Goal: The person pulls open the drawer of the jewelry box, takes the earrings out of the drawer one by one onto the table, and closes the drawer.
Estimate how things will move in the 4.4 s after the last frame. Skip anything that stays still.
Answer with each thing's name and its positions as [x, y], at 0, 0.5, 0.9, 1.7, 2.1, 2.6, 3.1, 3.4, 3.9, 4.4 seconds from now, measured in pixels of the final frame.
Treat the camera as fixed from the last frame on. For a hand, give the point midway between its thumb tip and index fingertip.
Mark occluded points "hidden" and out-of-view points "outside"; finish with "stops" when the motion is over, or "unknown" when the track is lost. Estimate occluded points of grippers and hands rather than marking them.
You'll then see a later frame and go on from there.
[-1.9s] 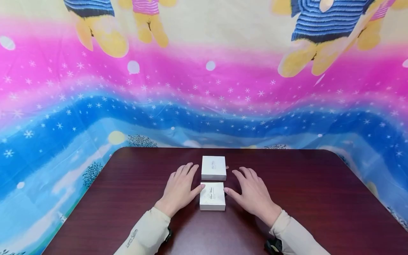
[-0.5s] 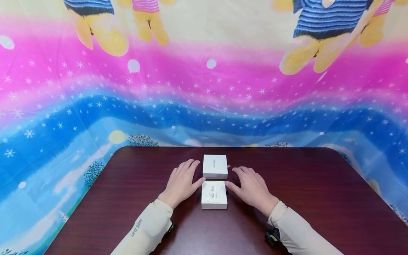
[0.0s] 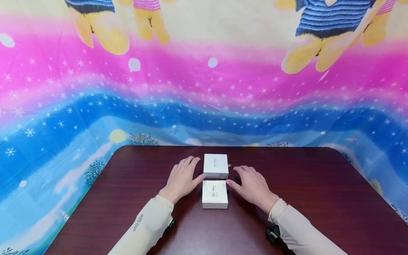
left hand: [204, 167] [203, 166] [205, 163] [209, 161] [210, 161] [213, 162] [213, 161] [213, 161] [213, 163] [213, 165]
right hand: [233, 176] [233, 174] [233, 173] [234, 171] [234, 169] [235, 168] [234, 167] [234, 167] [234, 165] [234, 163]

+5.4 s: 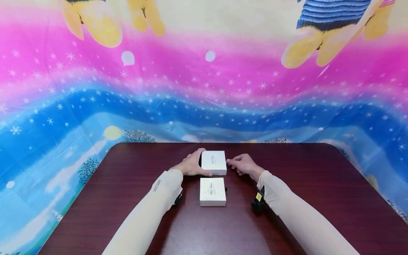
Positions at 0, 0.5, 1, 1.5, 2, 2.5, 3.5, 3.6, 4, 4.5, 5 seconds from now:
right hand: [230, 163] [230, 163] [230, 164] [230, 165] [231, 165] [231, 165] [233, 166] [234, 166] [235, 166] stops

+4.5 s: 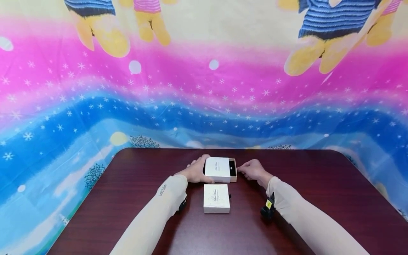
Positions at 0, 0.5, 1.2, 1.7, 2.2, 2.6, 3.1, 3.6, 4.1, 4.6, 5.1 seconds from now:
right hand: [240, 172] [242, 172] [245, 172] [246, 172] [247, 172] [248, 172] stops

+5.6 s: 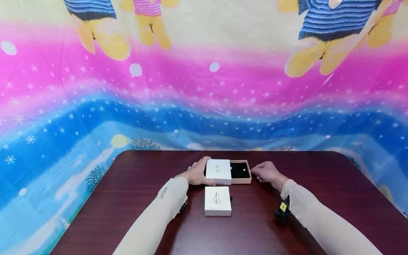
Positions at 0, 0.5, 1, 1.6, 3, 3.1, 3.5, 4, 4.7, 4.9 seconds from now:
right hand: [253, 173] [254, 173] [255, 172] [257, 172] [259, 173] [259, 173] [259, 173] [261, 171] [264, 165] [263, 163]

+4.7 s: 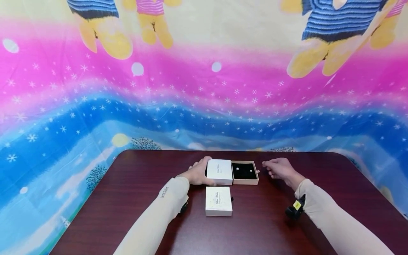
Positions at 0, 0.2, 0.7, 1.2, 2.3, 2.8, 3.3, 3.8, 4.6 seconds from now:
right hand: [265, 165] [265, 164] [261, 162] [258, 163] [250, 167] [247, 168] [246, 167] [243, 166] [241, 167]

